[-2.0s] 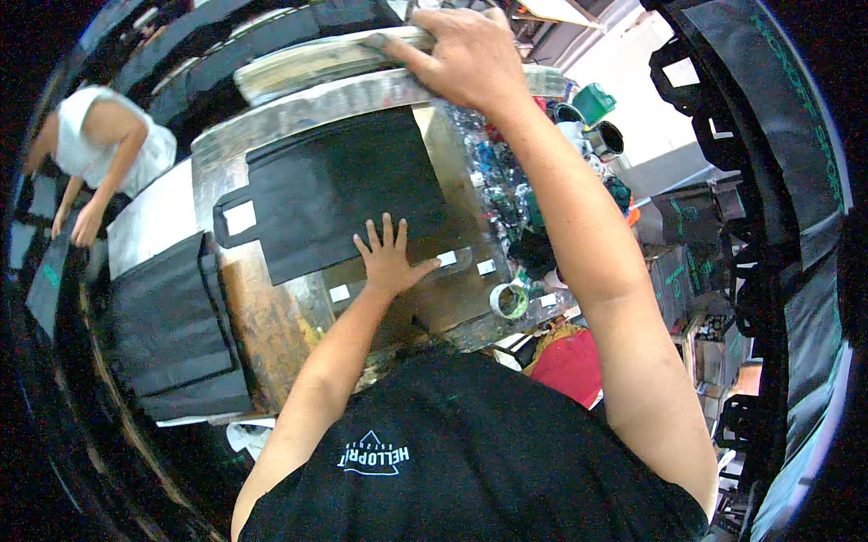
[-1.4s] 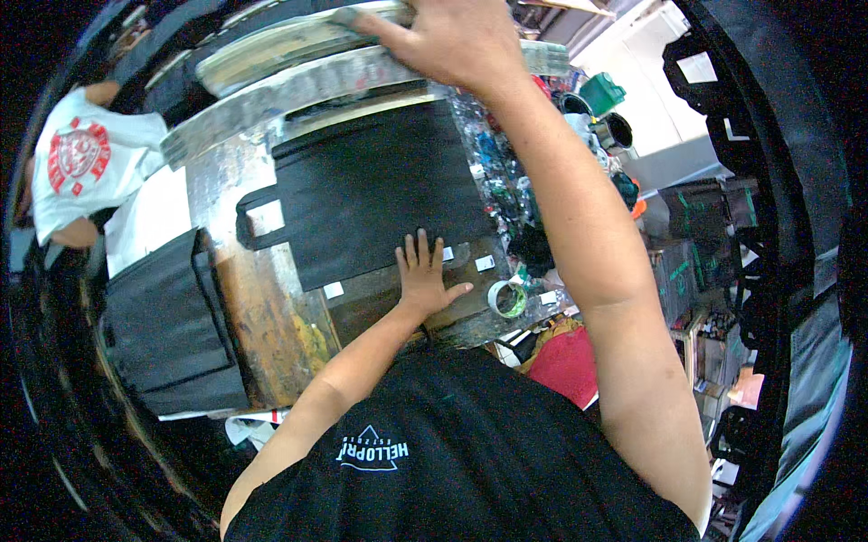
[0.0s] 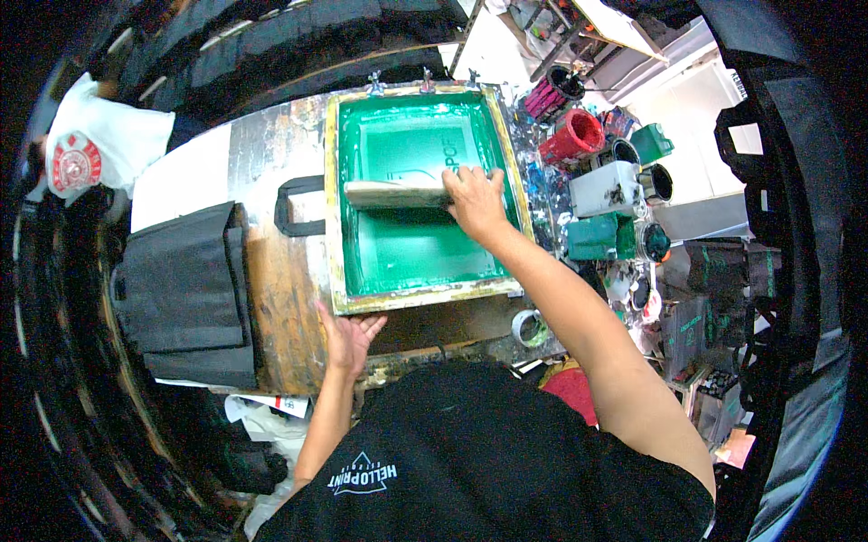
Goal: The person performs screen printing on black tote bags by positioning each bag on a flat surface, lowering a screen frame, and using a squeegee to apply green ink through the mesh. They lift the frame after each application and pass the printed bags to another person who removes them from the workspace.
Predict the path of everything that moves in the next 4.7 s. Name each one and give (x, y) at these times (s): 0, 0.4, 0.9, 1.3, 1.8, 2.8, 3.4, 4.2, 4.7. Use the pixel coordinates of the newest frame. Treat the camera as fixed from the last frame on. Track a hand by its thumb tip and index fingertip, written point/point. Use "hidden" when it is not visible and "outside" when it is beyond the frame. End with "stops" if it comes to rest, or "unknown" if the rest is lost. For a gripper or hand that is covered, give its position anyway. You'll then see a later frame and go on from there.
wooden screen frame with green ink: (420, 194) (423, 205) (421, 201) (421, 201) (421, 201) (421, 201) (428, 162) (406, 100) (409, 93)
wooden squeegee: (420, 195) (409, 109) (403, 104) (406, 105) (409, 157) (431, 283) (434, 171) (420, 47) (413, 54)
black tote bag: (403, 203) (403, 203) (403, 203) (403, 203) (403, 203) (403, 203) (403, 203) (416, 195) (257, 218)
left hand: (313, 303)/(350, 290) (313, 308)/(353, 300) (322, 243)/(325, 272) (397, 113)/(368, 104) (394, 167)/(366, 160) (361, 310)/(335, 288) (323, 232)/(281, 200) (336, 249)/(329, 248) (156, 262)/(157, 269)
right hand: (451, 205)/(447, 178) (436, 125)/(433, 98) (441, 108)/(432, 83) (438, 107)/(429, 95) (441, 155)/(434, 143) (455, 292)/(452, 272) (470, 178)/(489, 138) (452, 43)/(491, 30) (456, 58)/(493, 41)

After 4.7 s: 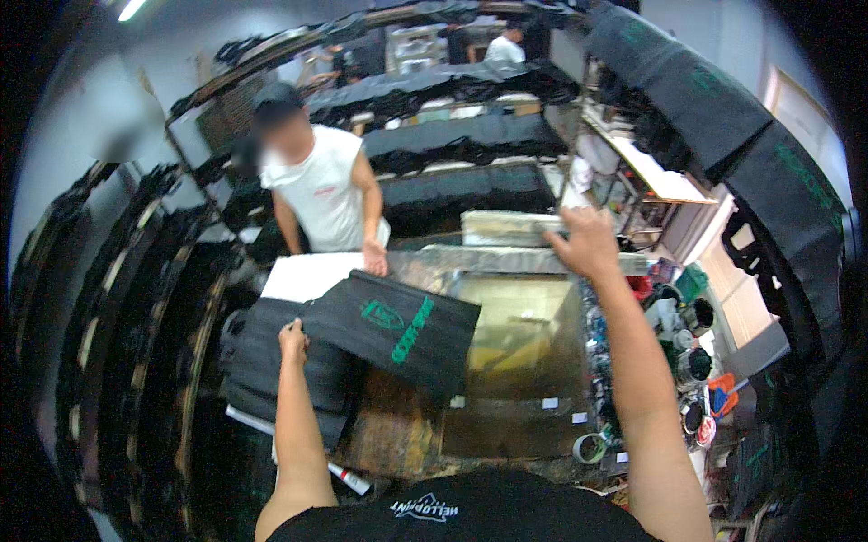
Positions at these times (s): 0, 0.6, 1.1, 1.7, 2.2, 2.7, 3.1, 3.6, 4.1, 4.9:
wooden screen frame with green ink: (522, 257) (540, 260) (538, 258) (535, 250) (525, 249) (536, 250) (536, 248) (537, 255) (531, 295) (526, 315)
wooden squeegee: (526, 229) (531, 231) (533, 229) (533, 217) (527, 220) (537, 218) (533, 216) (529, 225) (530, 307) (525, 348)
black tote bag: (393, 327) (370, 281) (370, 281) (370, 281) hidden hidden hidden hidden hidden hidden
black tote bag: (271, 363) (271, 363) (271, 363) (306, 335) (436, 341) (519, 330) (523, 344) (507, 339) stops
left hand: (300, 318)/(295, 326) (336, 409)/(313, 392) (343, 396)/(319, 377) (323, 366)/(317, 364) (505, 376)/(486, 360) (534, 422)/(527, 380) (541, 435)/(533, 392) (519, 381)/(500, 350) (505, 395)/(495, 362) (430, 372)/(460, 376)
right hand: (548, 232)/(568, 221) (557, 234)/(576, 225) (555, 231)/(578, 225) (552, 218)/(573, 212) (555, 222)/(577, 207) (545, 213)/(571, 205) (545, 213)/(569, 203) (549, 226)/(571, 214) (548, 317)/(569, 295) (550, 361)/(555, 335)

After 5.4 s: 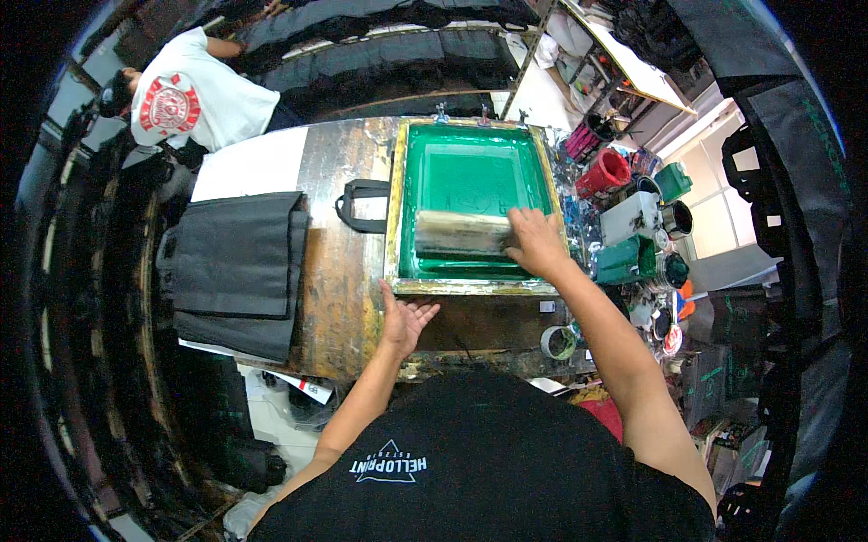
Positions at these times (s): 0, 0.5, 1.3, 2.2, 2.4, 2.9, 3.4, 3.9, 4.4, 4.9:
wooden screen frame with green ink: (472, 203) (476, 205) (478, 223) (476, 214) (476, 219) (468, 222) (475, 210) stops
wooden squeegee: (477, 233) (463, 219) (477, 146) (483, 204) (471, 169) (460, 129) (467, 132) (472, 146) (476, 256) (478, 276)
left hand: (378, 280)/(411, 292) (382, 286)/(414, 298) (374, 293)/(412, 301) (376, 289)/(408, 298) (374, 292)/(406, 303) (380, 288)/(411, 310) (450, 181)/(431, 168) (463, 151)/(438, 140) (467, 268)/(439, 253) (433, 301)/(402, 261)
right hand: (511, 252)/(510, 221) (493, 234)/(493, 210) (504, 162)/(506, 137) (514, 215)/(508, 191) (502, 178)/(494, 155) (488, 138)/(482, 113) (499, 136)/(493, 122) (495, 152)/(491, 141) (500, 263)/(497, 252) (501, 286)/(492, 267)

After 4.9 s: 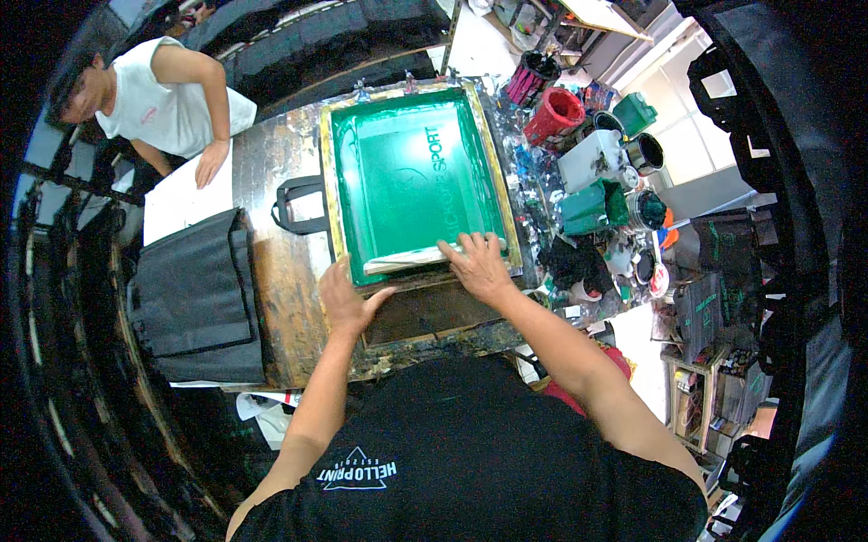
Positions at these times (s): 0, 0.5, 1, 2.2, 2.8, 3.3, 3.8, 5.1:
wooden screen frame with green ink: (415, 182) (415, 182) (417, 144) (416, 91) (426, 85) (414, 93) (416, 87) (402, 76)
wooden squeegee: (431, 255) (434, 266) (405, 121) (391, 47) (403, 45) (388, 50) (397, 42) (389, 31)
black tote bag: (399, 194) (399, 194) (399, 194) (262, 215) (230, 182) (230, 182) (230, 182) hidden
black tote bag: (190, 287) (190, 287) (190, 287) (190, 287) (190, 287) (190, 287) (205, 273) (413, 196)
left hand: (390, 291)/(349, 256) (363, 307)/(335, 281) (313, 210)/(269, 189) (169, 273)/(153, 286) (244, 326)/(219, 317) (233, 324)/(221, 314) (242, 286)/(240, 287) (476, 297)/(455, 248)
right hand: (459, 260)/(445, 242) (459, 277)/(443, 257) (424, 126)/(447, 88) (417, 42)/(448, 28) (427, 43)/(462, 29) (414, 41)/(456, 32) (418, 37)/(455, 26) (390, 7)/(451, 13)

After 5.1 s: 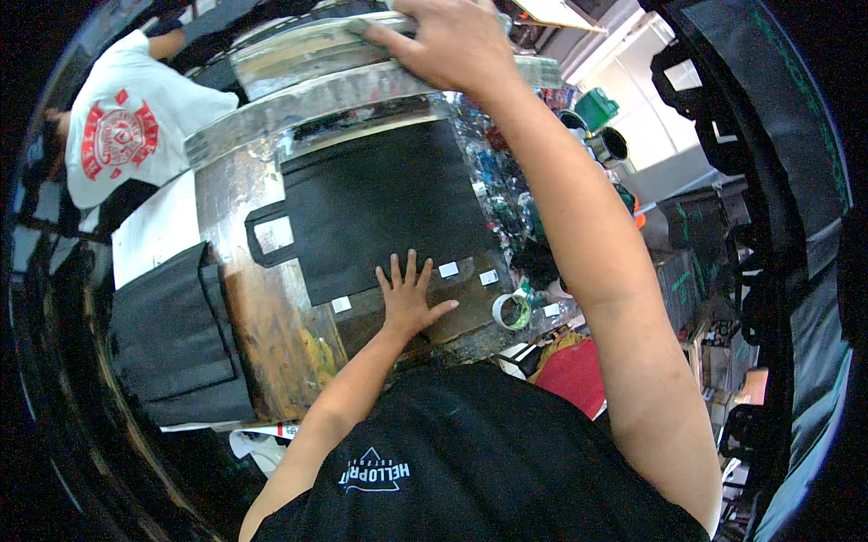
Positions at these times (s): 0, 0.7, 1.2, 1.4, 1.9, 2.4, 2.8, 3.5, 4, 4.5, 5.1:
wooden screen frame with green ink: (366, 92) (383, 190) (389, 198) (386, 201) (385, 209) (384, 197) (384, 197) (384, 197) (384, 197) (384, 197) (383, 180)
wooden squeegee: (355, 47) (394, 229) (397, 256) (395, 246) (355, 131) (356, 129) (357, 127) (382, 212) (396, 256) (406, 268) (397, 241)
left hand: (456, 306)/(429, 260) (262, 315)/(308, 291) (288, 314)/(317, 300) (292, 315)/(318, 302) (290, 322)/(323, 314) (320, 241)/(309, 238) (347, 133)/(317, 129) (371, 225)/(340, 222) (388, 277)/(354, 264) (353, 322)/(322, 297) (339, 299)/(298, 274)
right hand: (357, 23)/(417, 25) (437, 231)/(422, 197) (431, 260)/(421, 231) (426, 247)/(413, 226) (382, 135)/(369, 111) (381, 121)/(369, 108) (389, 131)/(384, 115) (419, 215)/(413, 199) (435, 264)/(424, 241) (426, 276)/(415, 256) (408, 255)/(425, 218)

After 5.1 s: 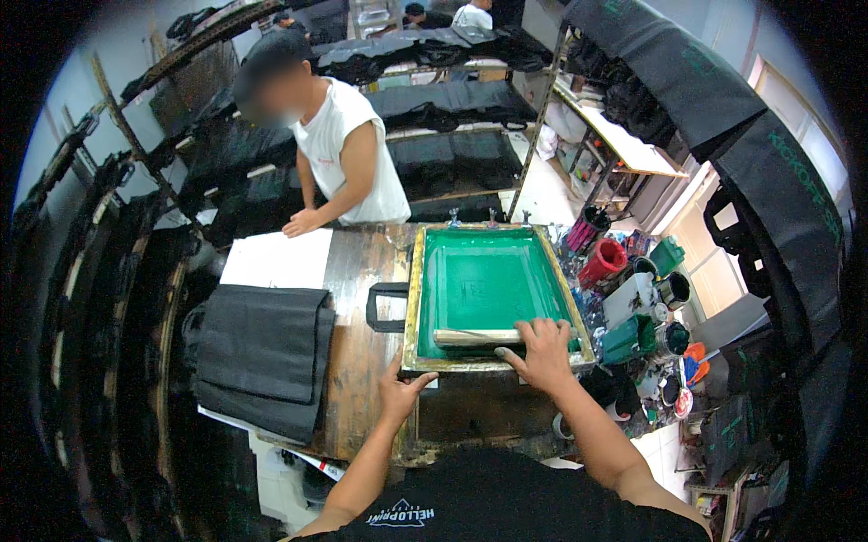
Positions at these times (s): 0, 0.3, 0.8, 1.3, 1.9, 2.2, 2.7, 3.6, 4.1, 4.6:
wooden screen frame with green ink: (492, 293) (496, 257) (496, 229) (491, 233) (514, 227) (515, 228) (507, 228) (507, 230) (496, 224) (497, 221)
wooden squeegee: (496, 337) (503, 247) (495, 192) (495, 200) (498, 203) (501, 201) (498, 200) (494, 202) (495, 198) (501, 195)
black tote bag: (472, 312) (472, 312) (484, 312) (369, 312) (287, 260) (287, 260) (287, 260) hidden hidden hidden
black tote bag: (262, 346) (262, 346) (262, 346) (262, 346) (262, 346) (262, 346) (262, 346) (357, 326) (460, 301) (486, 319)
left hand: (435, 372)/(407, 342) (433, 308)/(389, 279) (418, 354)/(409, 351) (277, 304)/(270, 303) (298, 397)/(274, 381) (298, 387)/(276, 370) (298, 388)/(278, 371) (411, 346)/(400, 335) (498, 391)/(488, 349) (531, 409)/(518, 367)
right hand: (502, 350)/(521, 325) (516, 259)/(541, 245) (511, 190)/(538, 190) (512, 201)/(537, 198) (517, 203)/(545, 201) (521, 202)/(545, 197) (521, 201)/(544, 196) (516, 203)/(539, 197) (508, 196)/(533, 187) (506, 183)/(537, 187)

